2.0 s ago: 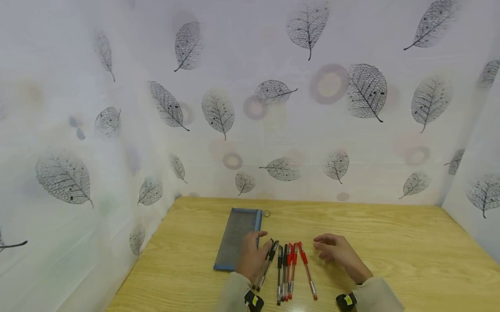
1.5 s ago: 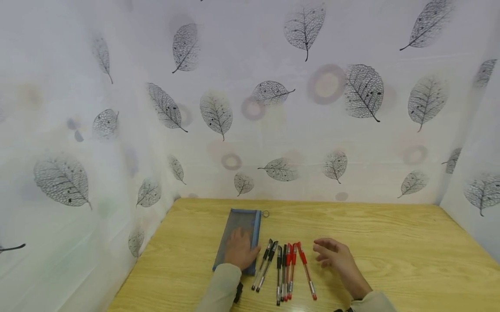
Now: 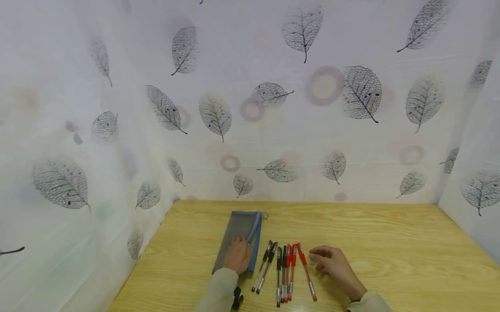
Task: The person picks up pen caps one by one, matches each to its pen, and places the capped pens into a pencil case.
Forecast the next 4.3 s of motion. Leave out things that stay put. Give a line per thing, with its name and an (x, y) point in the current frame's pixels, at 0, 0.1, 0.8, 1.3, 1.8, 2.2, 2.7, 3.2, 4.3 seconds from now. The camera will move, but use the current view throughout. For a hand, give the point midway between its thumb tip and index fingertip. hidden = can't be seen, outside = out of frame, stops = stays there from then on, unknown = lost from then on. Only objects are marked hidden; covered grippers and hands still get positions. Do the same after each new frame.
red capped pen: (307, 271) (307, 271) (307, 271) (306, 271) (309, 272) (307, 268) (305, 267) (305, 265) (282, 243)
right hand: (310, 254) (309, 254) (304, 258) (303, 262) (303, 261) (304, 258) (305, 255) (304, 252) (281, 231)

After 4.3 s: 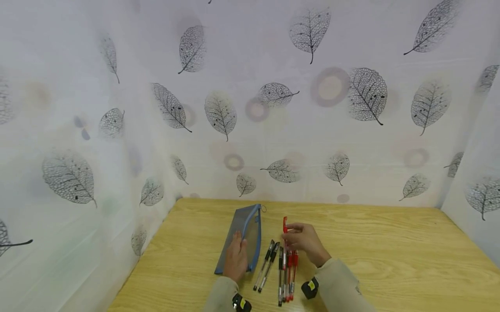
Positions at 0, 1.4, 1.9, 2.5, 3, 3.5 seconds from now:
right hand: (284, 231) (264, 226) (284, 231) (298, 244) (298, 250) (297, 254)

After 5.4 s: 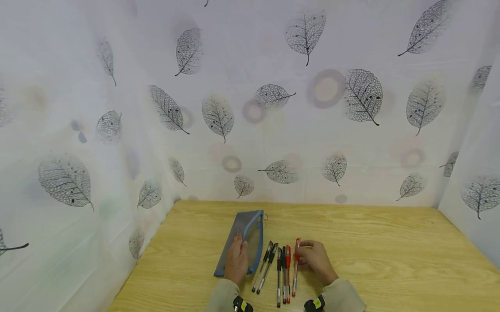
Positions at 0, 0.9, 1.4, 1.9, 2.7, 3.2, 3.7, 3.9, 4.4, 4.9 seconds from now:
red capped pen: (296, 267) (280, 248) (262, 241) (251, 240) hidden hidden hidden hidden hidden hidden
red capped pen: (288, 274) (288, 274) (288, 274) (288, 274) (288, 274) (288, 274) (288, 274) (288, 274) (289, 274) (299, 273)
right hand: (297, 249) (281, 232) (264, 226) (258, 229) (268, 231) (283, 239) (288, 248) (288, 250) (289, 256) (289, 257)

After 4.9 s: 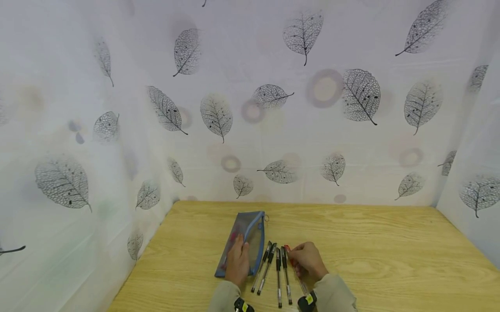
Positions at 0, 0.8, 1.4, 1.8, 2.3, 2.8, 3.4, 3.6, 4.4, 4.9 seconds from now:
red capped pen: (298, 273) (298, 270) (294, 265) (294, 266) (288, 257) (267, 242) (253, 237) hidden hidden hidden
right hand: (288, 257) (289, 254) (291, 246) (292, 248) (288, 239) (268, 227) (259, 231) (260, 230) (284, 240) (287, 250)

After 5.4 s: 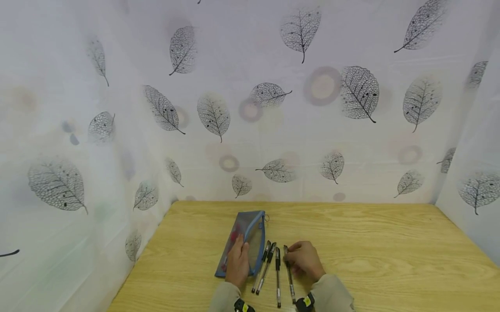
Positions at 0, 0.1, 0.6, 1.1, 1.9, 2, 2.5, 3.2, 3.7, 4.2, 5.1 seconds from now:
black capped pen: (290, 274) (293, 274) (292, 272) (289, 267) (289, 266) (288, 263) (272, 250) (252, 247) hidden hidden hidden
right hand: (286, 257) (287, 257) (287, 255) (289, 252) (289, 249) (288, 247) (273, 234) (257, 234) (260, 233) (268, 239) (281, 253)

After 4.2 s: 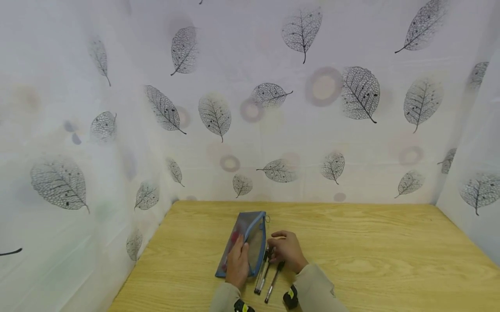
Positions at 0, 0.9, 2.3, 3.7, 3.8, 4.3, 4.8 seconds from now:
black capped pen: (275, 278) (276, 277) (282, 279) (285, 274) (285, 274) (283, 268) (274, 249)
right hand: (268, 239) (282, 252) (281, 262) (285, 254) (285, 254) (284, 249) (277, 234)

